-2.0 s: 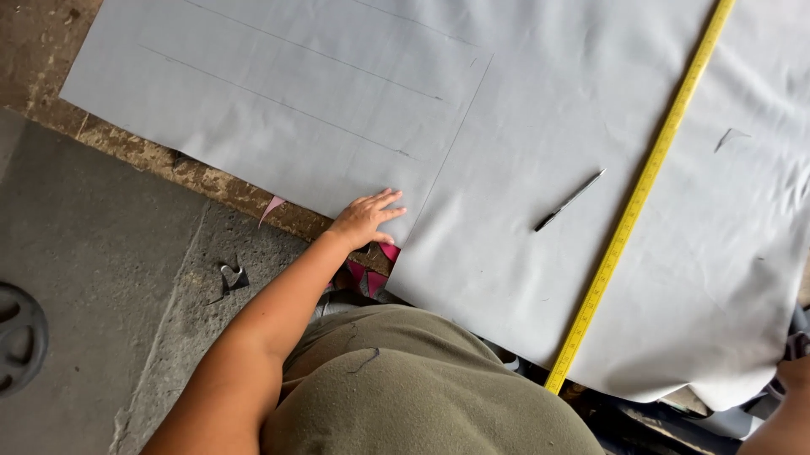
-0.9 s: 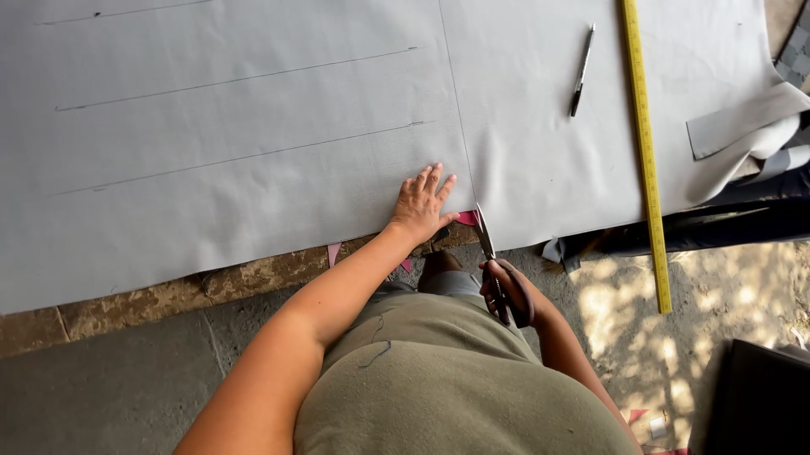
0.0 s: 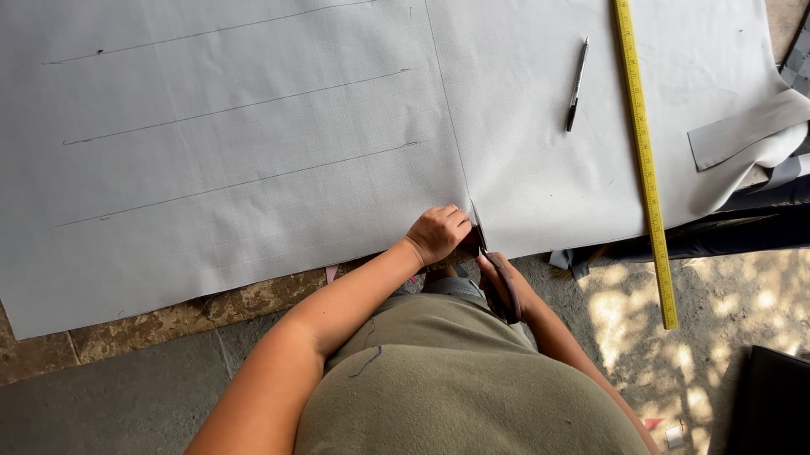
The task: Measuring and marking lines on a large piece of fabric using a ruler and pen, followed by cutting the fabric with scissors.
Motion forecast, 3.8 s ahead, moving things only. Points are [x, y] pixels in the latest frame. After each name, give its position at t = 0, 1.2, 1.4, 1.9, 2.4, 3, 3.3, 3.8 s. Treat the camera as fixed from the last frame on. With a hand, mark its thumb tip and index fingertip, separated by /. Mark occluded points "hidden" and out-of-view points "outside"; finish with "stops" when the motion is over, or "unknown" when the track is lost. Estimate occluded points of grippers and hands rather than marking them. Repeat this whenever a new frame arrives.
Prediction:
dark-handled scissors: [490, 262] [473, 175] [465, 158] [455, 110] [442, 72] [429, 20] [497, 100] [502, 117]
large gray fabric sheet: [424, 120] [421, 83] [414, 79] [409, 77] [409, 70] [409, 73] [417, 82] [418, 83]
left hand: [465, 221]/[462, 229] [458, 226]/[456, 226] [454, 228]/[452, 227] [443, 231]/[445, 230] [438, 231]/[440, 230] [443, 230]/[445, 230] [456, 200]/[445, 212] [462, 165]/[461, 173]
right hand: [479, 256]/[476, 265] [460, 158]/[472, 183] [447, 144]/[460, 169] [435, 92]/[447, 121] [417, 55]/[434, 76] [407, 4]/[428, 41] [478, 105]/[500, 118] [496, 136]/[498, 130]

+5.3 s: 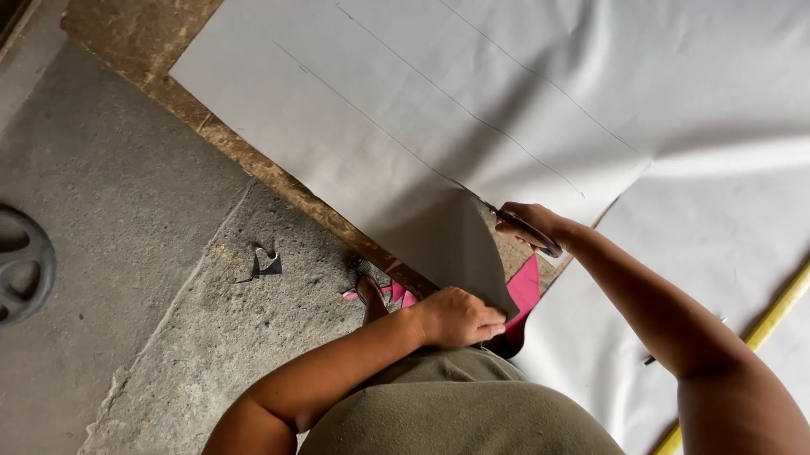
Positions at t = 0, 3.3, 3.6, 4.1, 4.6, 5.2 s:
dark-handled scissors: [513, 221] hidden [605, 229] stops
black-capped pen: [653, 358] [697, 363] [728, 382] [582, 317] [495, 238] [512, 238]
large gray fabric sheet: [570, 164] [602, 152] stops
long gray fabric strip: hidden [533, 260] [487, 234] [485, 233] [471, 224] [471, 224]
left hand: [499, 330]/[496, 325] [756, 258]/[737, 283] [467, 252]/[470, 245] [415, 244]/[426, 227] [408, 250]/[424, 231] [407, 245]/[423, 229]
right hand: [497, 228]/[499, 225] [652, 328]/[646, 313] [675, 355]/[684, 348] [529, 276]/[526, 266] [481, 228]/[475, 229] [502, 235]/[497, 237]

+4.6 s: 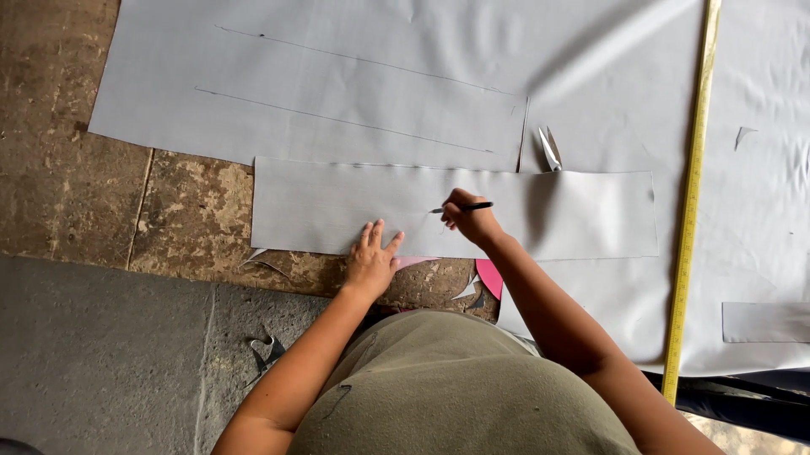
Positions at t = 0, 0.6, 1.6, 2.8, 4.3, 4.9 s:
black-capped pen: [463, 207] [484, 200] [580, 208] outside outside outside
folded gray fabric strip: outside outside outside outside outside [709, 182]
left hand: [397, 260]/[402, 236] [393, 257]/[400, 235] [394, 256]/[401, 233] [501, 266]/[502, 246] [523, 230]/[515, 212] [678, 204]/[689, 183]
right hand: [448, 207]/[445, 211] [469, 204]/[466, 208] [576, 184]/[567, 186] outside outside [799, 186]/outside

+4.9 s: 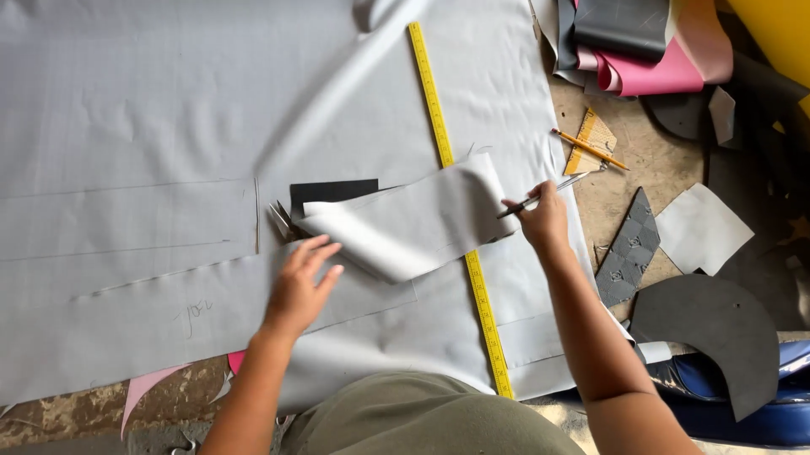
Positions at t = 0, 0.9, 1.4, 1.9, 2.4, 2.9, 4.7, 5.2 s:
black-capped pen: [539, 196] [464, 202] [465, 198] [472, 193] [492, 194] [478, 206] [661, 158] [575, 70]
long gray fabric strip: [202, 313] [202, 313] [202, 313] [202, 313] [202, 313] [215, 299] [229, 154] [516, 178]
folded gray fabric strip: [405, 225] [404, 229] [404, 229] [404, 229] [398, 216] [400, 217] [676, 147] [594, 181]
left hand: [338, 269]/[339, 247] [382, 301]/[392, 270] [382, 301]/[392, 271] [380, 299]/[390, 269] [372, 286]/[382, 260] [217, 270]/[204, 244] [96, 235]/[98, 223] [276, 269]/[275, 244]
right hand: [503, 202]/[530, 198] [445, 205]/[448, 213] [448, 195]/[453, 205] [455, 192]/[463, 199] [479, 195]/[496, 189] [464, 207]/[485, 195] [588, 110]/[637, 88] [594, 65]/[606, 78]

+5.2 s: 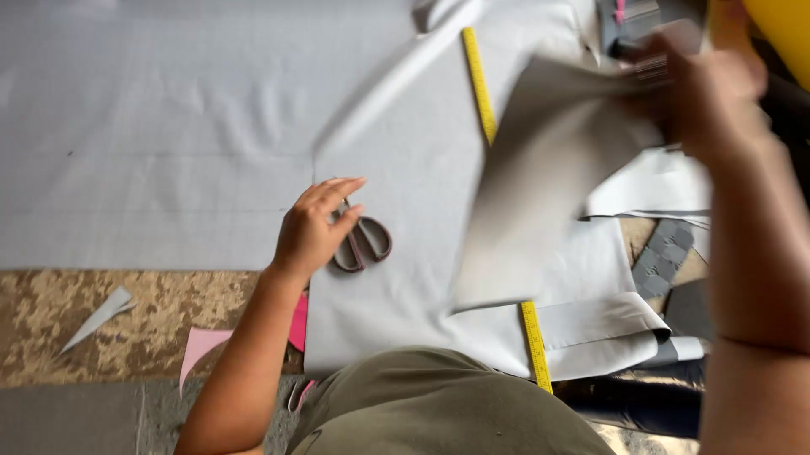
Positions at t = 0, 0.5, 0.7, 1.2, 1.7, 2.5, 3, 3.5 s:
dark-handled scissors: [357, 233] [357, 233] [357, 233] [358, 227] [369, 205] [329, 200] [302, 204] [265, 205]
black-capped pen: [639, 51] [615, 175] [538, 188] [463, 171] stops
large gray fabric sheet: [310, 149] [310, 149] [310, 149] [318, 154] [319, 149] [317, 151] [310, 147] [274, 145]
long gray fabric strip: [563, 158] [641, 137] [635, 154] stops
left hand: [357, 210]/[360, 187] [311, 261]/[298, 238] [303, 255]/[297, 236] [307, 234]/[310, 236] [308, 240]/[311, 243] [310, 239]/[311, 244] [298, 248]/[302, 252] [260, 263]/[262, 265]
right hand: [657, 46]/[665, 60] [600, 190]/[611, 160] [523, 197]/[551, 182] [358, 252]/[373, 212] [346, 212]/[366, 219] [307, 213]/[329, 213] [279, 217]/[300, 216] [241, 218]/[261, 215]

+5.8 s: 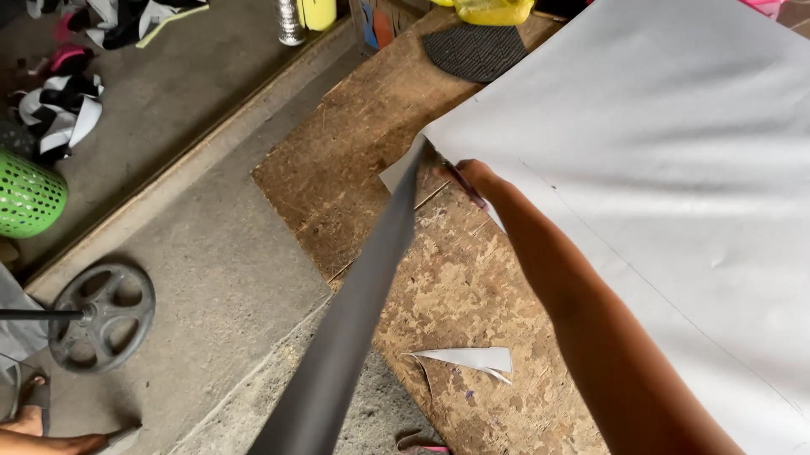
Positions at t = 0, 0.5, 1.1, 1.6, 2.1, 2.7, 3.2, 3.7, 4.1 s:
dark-handled scissors: [464, 185] [471, 144] [678, 292] outside outside outside outside outside outside
large gray fabric sheet: hidden [756, 219] [756, 219] outside outside outside outside outside outside
right hand: [433, 175]/[448, 179] [449, 123]/[455, 131] [690, 291]/[668, 284] outside outside outside outside outside outside

